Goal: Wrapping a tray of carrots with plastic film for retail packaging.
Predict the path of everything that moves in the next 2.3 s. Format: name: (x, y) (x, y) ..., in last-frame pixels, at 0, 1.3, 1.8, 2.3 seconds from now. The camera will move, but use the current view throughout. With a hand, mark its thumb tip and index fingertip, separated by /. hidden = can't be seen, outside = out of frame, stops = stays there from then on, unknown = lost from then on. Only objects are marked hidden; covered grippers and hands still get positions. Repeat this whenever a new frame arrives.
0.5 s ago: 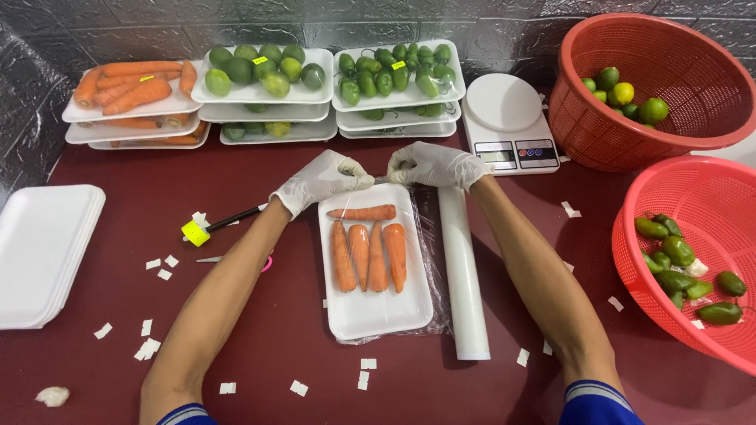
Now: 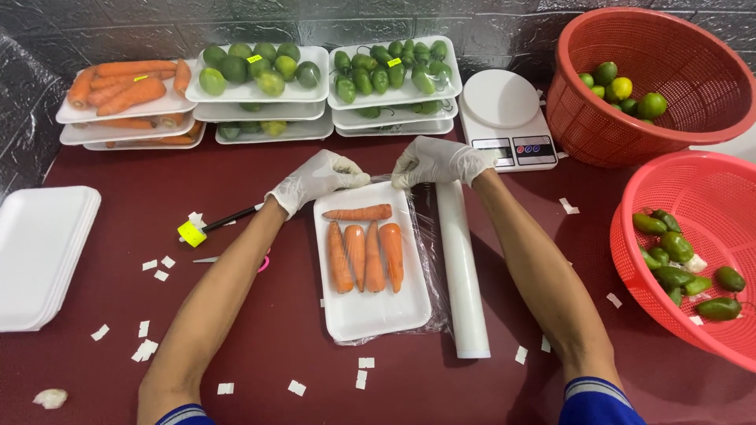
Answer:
white foam tray of five carrots: (372, 261) (366, 270) (365, 272) (365, 288)
roll of plastic film: (458, 259) (458, 259) (458, 259) (434, 232)
left hand: (367, 184)/(366, 183) (380, 191)/(377, 192) (375, 196)/(373, 196) (340, 217)/(333, 223)
right hand: (396, 189)/(393, 181) (394, 202)/(383, 179) (421, 276)/(450, 209) (433, 233)/(431, 202)

